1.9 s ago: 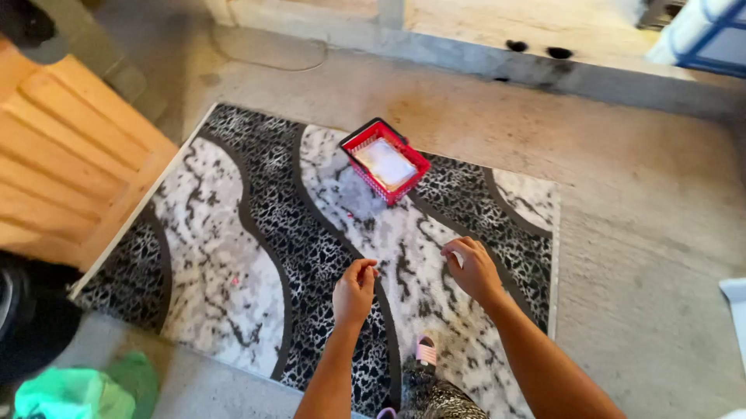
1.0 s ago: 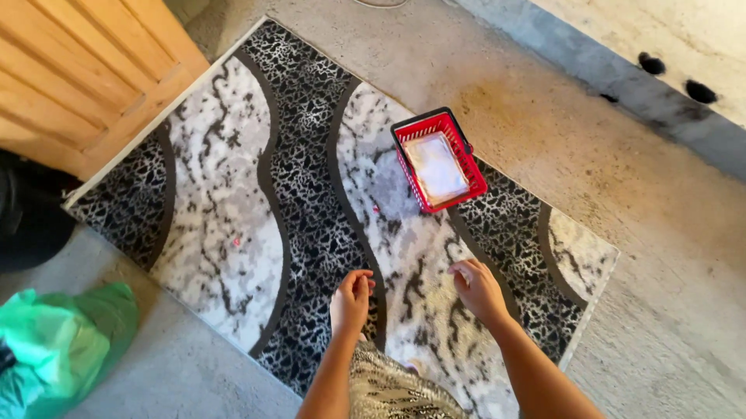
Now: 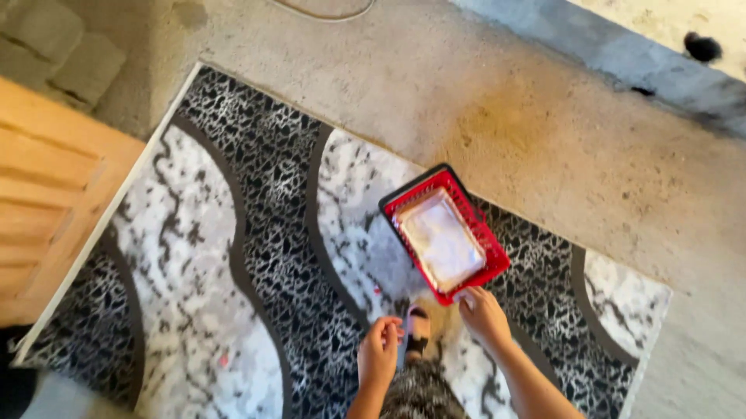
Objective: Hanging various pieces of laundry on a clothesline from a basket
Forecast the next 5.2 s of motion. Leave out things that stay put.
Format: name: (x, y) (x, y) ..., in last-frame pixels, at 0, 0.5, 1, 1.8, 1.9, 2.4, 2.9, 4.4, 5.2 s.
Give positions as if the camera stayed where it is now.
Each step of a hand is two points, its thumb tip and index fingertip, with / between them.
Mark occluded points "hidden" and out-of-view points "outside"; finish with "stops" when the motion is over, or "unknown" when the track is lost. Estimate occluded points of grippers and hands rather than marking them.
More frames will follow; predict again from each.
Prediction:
stained plain white T-shirt: (441, 241) (441, 241) (441, 241) (435, 237) (437, 238) (437, 233) (402, 270) outside outside
left hand: (392, 325)/(401, 326) (411, 263)/(418, 264) (411, 273)/(415, 275) (402, 275)/(406, 278) (403, 274)/(407, 277) (392, 276)/(397, 278) (365, 298)/(379, 296) outside outside
right hand: (462, 304)/(457, 297) (465, 251)/(464, 250) (459, 249)/(463, 239) (452, 246)/(457, 240) (452, 247)/(458, 242) (428, 259)/(427, 250) (432, 310)/(406, 298) outside outside

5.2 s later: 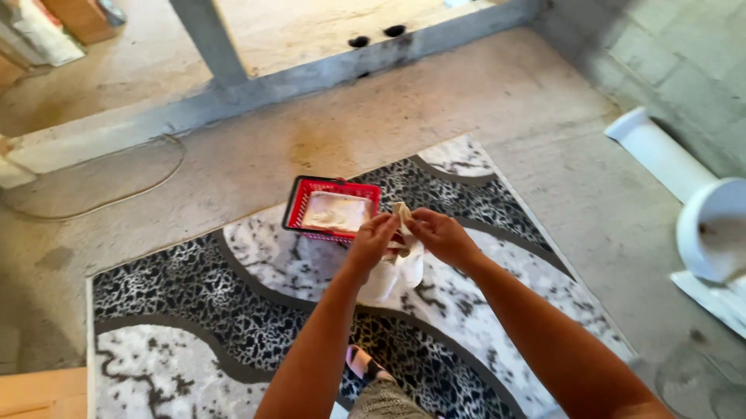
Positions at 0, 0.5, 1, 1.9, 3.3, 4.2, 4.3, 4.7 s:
stained plain white T-shirt: (399, 256) (501, 366) (544, 417) (681, 415) outside outside outside outside
left hand: (403, 218)/(407, 225) (508, 300)/(496, 296) (550, 352)/(544, 339) (462, 257)/(451, 251) outside unknown
right hand: (404, 222)/(401, 225) (505, 304)/(502, 311) (588, 363)/(579, 369) outside unknown

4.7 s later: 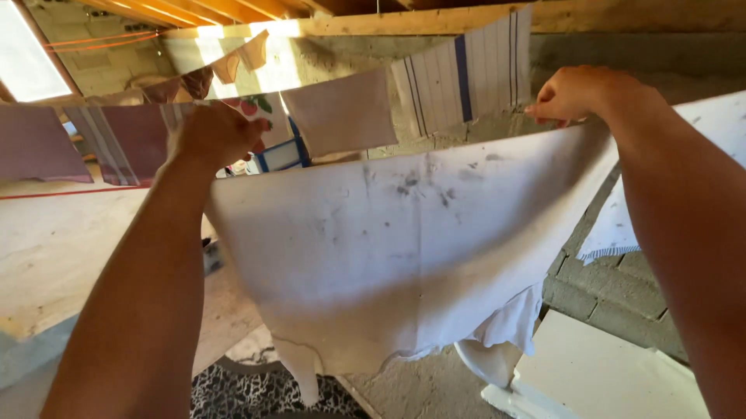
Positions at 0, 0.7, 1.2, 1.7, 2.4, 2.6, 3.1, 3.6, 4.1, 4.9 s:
stained plain white T-shirt: (408, 250) (430, 266) (418, 252) (415, 269) (422, 260) (409, 242) (402, 242) (409, 278) (403, 256) (406, 259)
left hand: (257, 111)/(256, 149) (226, 214)/(207, 210) (240, 256)/(248, 264) (237, 261)/(253, 272) (116, 109)/(131, 159) (108, 75)/(127, 119) (185, 162)/(189, 173) (195, 195)/(194, 191) (186, 210)/(170, 212) (100, 123)/(115, 149)
right hand: (524, 106)/(540, 121) (617, 148)/(630, 130) (587, 193)/(615, 182) (581, 217)/(585, 221) (707, 54)/(716, 51) (689, 20)/(679, 19) (577, 107)/(590, 109) (609, 135)/(597, 132) (604, 153)/(618, 146) (676, 55)/(695, 54)

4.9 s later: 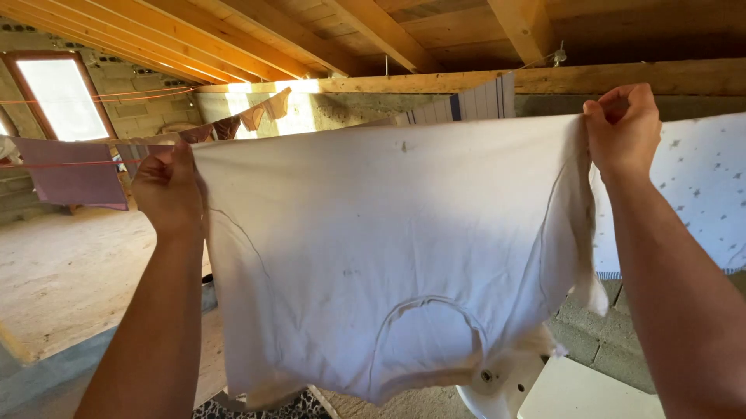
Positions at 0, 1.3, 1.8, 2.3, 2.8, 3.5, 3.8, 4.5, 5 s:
left hand: (180, 142)/(188, 160) (203, 306)/(207, 310) outside outside outside outside outside outside outside
right hand: (593, 106)/(605, 105) (354, 319)/(347, 315) outside outside outside outside outside outside outside

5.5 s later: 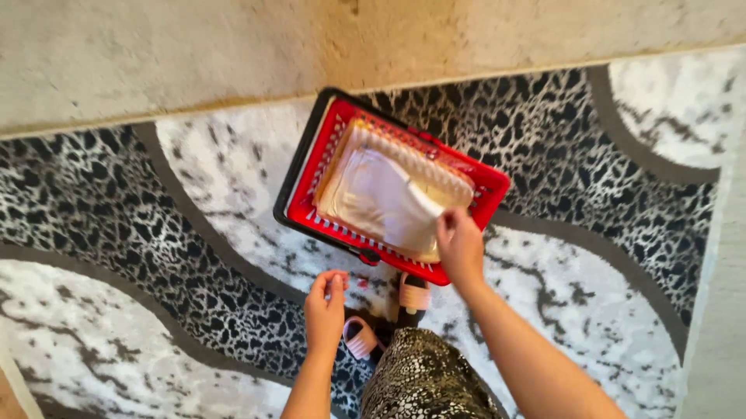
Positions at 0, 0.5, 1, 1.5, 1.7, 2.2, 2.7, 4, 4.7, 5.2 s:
white BKLYN print T-shirt: (394, 204) (452, 300) outside outside outside outside outside outside outside hidden
left hand: (336, 279)/(345, 277) (316, 334)/(327, 325) outside outside outside unknown
right hand: (441, 222)/(443, 221) (483, 354)/(471, 352) outside outside outside outside unknown

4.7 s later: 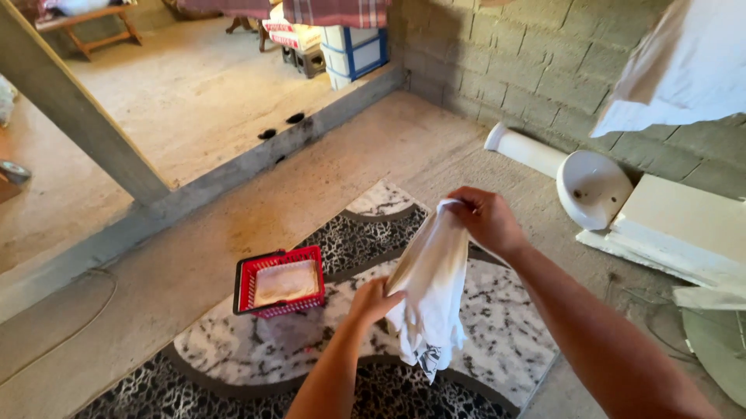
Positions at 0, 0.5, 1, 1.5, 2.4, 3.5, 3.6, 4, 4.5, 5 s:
white BKLYN print T-shirt: (431, 291) (460, 236) (451, 253) (454, 221) outside (465, 50) (466, 53) (483, 27) (483, 47) (476, 60)
left hand: (407, 297)/(395, 296) (326, 274)/(326, 269) (294, 232)/(294, 223) (284, 169)/(288, 164) outside outside outside outside (361, 11)/(357, 7) (361, 34)/(364, 35)
right hand: (450, 206)/(445, 203) (581, 134)/(576, 130) (614, 129)/(616, 127) (638, 82)/(621, 104) outside outside outside outside outside (628, 18)/(623, 22)

